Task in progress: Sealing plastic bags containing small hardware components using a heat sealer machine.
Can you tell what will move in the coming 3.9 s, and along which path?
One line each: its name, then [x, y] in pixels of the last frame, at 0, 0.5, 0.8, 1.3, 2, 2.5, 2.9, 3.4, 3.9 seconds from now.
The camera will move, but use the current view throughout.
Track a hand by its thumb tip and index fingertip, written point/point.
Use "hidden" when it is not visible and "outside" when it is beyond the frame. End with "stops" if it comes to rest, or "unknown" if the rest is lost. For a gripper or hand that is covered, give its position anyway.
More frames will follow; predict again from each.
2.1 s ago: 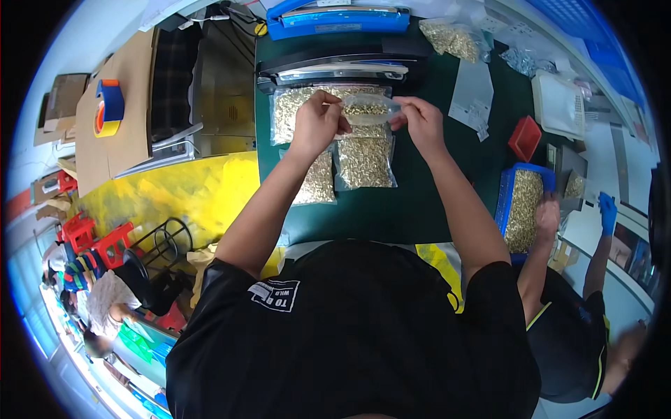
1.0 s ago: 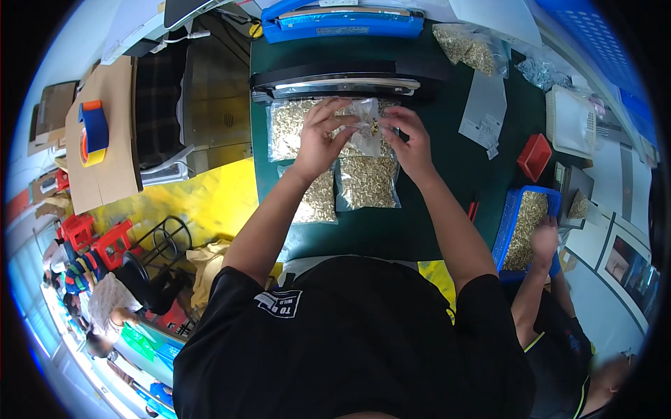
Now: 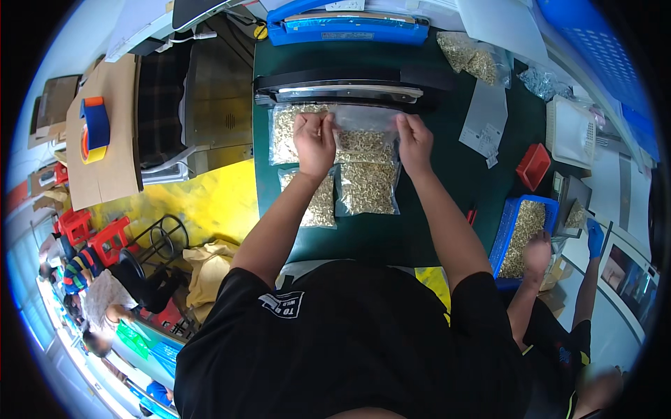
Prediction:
clear bag of brass parts: [365, 134] [359, 124] [358, 116] stops
left hand: [332, 116]/[332, 119] [326, 104]/[329, 109] [328, 89]/[328, 94] [325, 84]/[323, 96] [384, 70]/[364, 74] [388, 70]/[359, 84] [370, 67]/[356, 75] stops
right hand: [398, 116]/[390, 118] [393, 105]/[389, 108] [389, 87]/[395, 86] [389, 85]/[397, 85] [388, 94]/[392, 87] [406, 110]/[416, 101] [393, 161]/[395, 155] [388, 160]/[389, 155] [388, 167]/[389, 162]

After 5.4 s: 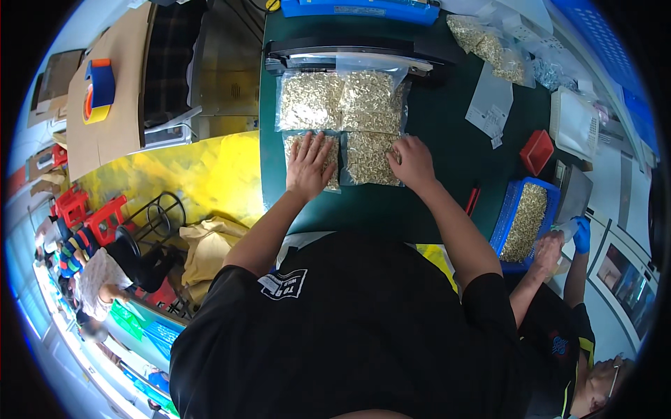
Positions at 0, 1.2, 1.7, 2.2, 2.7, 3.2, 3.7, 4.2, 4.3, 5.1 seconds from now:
clear bag of brass parts: [368, 91] [368, 91] [368, 87] [369, 86] [375, 91] [372, 116] [338, 185] [321, 213] [319, 213] [317, 217]
left hand: [333, 165]/[330, 140] [331, 159]/[332, 147] [344, 149]/[345, 143] [348, 100]/[337, 91] [369, 100]/[347, 102] [367, 127]/[351, 129] [326, 198]/[317, 202] [310, 223]/[301, 224] [307, 221]/[301, 223] [294, 200]/[289, 202]
right hand: [389, 155]/[396, 151] [413, 67]/[415, 63] [403, 65]/[407, 64] [393, 82]/[397, 79] [390, 94]/[395, 100] [390, 118]/[402, 124] [350, 191]/[364, 191] [336, 219]/[348, 215] [336, 214]/[345, 215] [342, 188]/[345, 190]

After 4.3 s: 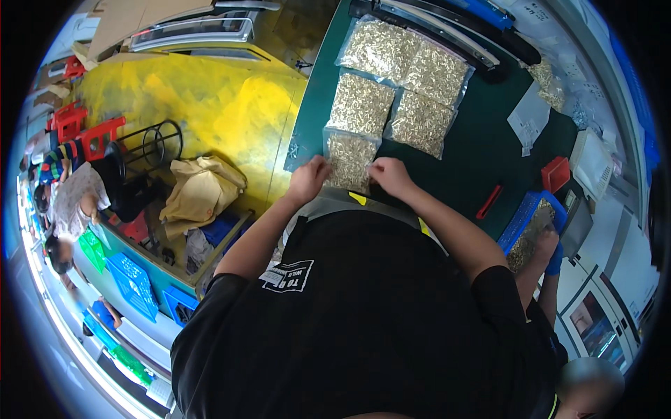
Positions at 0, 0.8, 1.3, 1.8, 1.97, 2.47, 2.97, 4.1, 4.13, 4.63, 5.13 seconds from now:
red utility knife: [489, 202] [489, 202] [489, 202] [489, 202] [489, 202] [489, 202] [489, 202] [490, 201] [490, 201] [393, 175] [350, 175]
left hand: [331, 167]/[323, 168] [322, 142]/[314, 144] [323, 133]/[324, 144] [324, 130]/[321, 137] [323, 130]/[321, 135] [357, 177]/[357, 155] [359, 179]/[362, 153] [348, 178]/[352, 155] [345, 178]/[349, 154] [339, 176]/[337, 147] [340, 180]/[339, 146]
right hand: [364, 167]/[371, 173] [374, 145]/[376, 148] [376, 149]/[373, 158] [377, 144]/[378, 147] [379, 142]/[380, 144] [376, 142]/[381, 143] [376, 148]/[380, 149] [492, 193]/[499, 200] [491, 192]/[499, 199] [403, 183]/[400, 166] [363, 186]/[361, 175]

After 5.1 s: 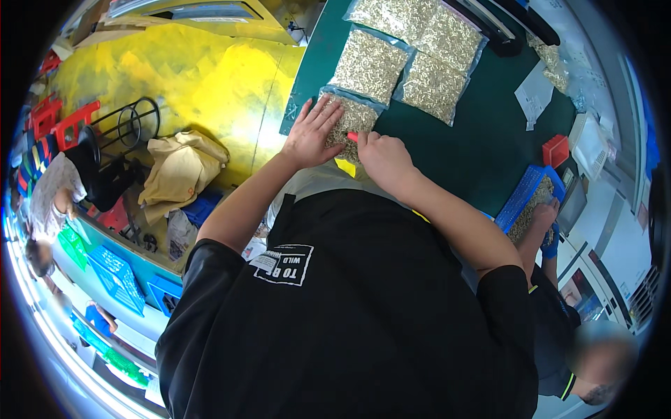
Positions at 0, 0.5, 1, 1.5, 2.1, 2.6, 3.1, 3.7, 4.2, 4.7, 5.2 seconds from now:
clear bag of brass parts: [558, 76] [558, 76] [558, 76] [558, 76] [558, 76] [558, 76] [558, 76] [551, 72] [561, 101] [482, 123] [480, 130]
red utility knife: [359, 138] [432, 139] [464, 162] [471, 161] [477, 161] [486, 166] [499, 146] [506, 148] stops
left hand: [342, 145]/[343, 108] [353, 155]/[366, 131] [352, 155]/[365, 131] unknown
right hand: [371, 151]/[369, 139] [434, 149]/[433, 132] [459, 169]/[462, 156] [465, 170]/[468, 159] [470, 163]/[472, 155] [477, 166]/[478, 159] [482, 151]/[486, 149] [562, 74]/[565, 78] [570, 108]/[568, 109] [497, 127]/[493, 133] [494, 144]/[485, 147]

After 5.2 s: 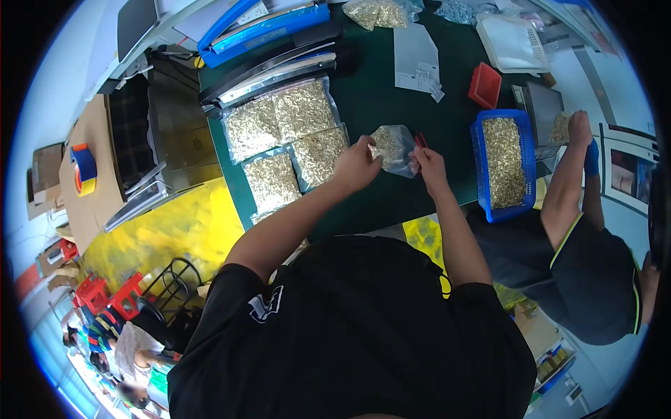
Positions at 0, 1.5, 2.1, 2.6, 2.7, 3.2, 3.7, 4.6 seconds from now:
clear bag of brass parts: [391, 148] [288, 107] [295, 110] [296, 110] [295, 113] [297, 113] [298, 113] [288, 95]
left hand: [382, 160]/[375, 145] [267, 115]/[271, 105] [264, 111]/[268, 106] [262, 108]/[263, 108] [259, 110]/[261, 110] [268, 105]/[271, 109] [266, 104]/[268, 106] [257, 82]/[258, 92]
right hand: [413, 147]/[410, 155] [313, 101]/[308, 97] [323, 87]/[316, 88] [324, 81]/[319, 86] [324, 81]/[320, 87] [318, 84]/[319, 89] [318, 83]/[319, 83] [308, 59]/[312, 58]

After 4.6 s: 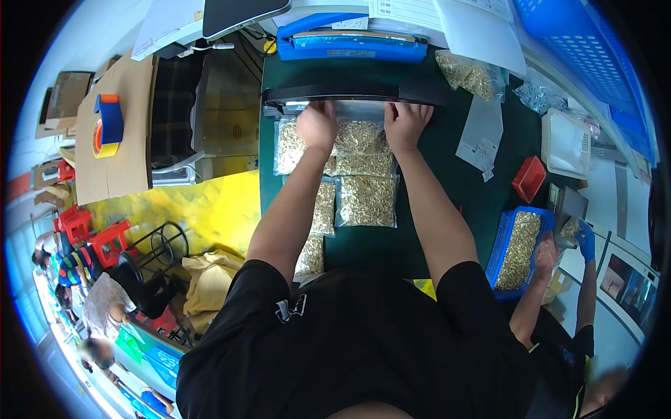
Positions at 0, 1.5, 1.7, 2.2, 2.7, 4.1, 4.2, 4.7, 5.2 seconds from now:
left hand: [329, 99]/[324, 108] [377, 82]/[357, 97] [369, 82]/[356, 92] [365, 82]/[353, 91] [362, 82]/[350, 90] [317, 172]/[318, 169] [319, 177]/[321, 173] [337, 184]/[338, 182] [334, 185]/[336, 182]
right hand: [390, 99]/[394, 99] [434, 130]/[444, 120] [416, 149]/[417, 142] [379, 157]/[386, 143] [370, 159]/[378, 140] [382, 162]/[384, 147] [387, 155]/[389, 142] [395, 103]/[402, 97] [388, 104]/[393, 105]

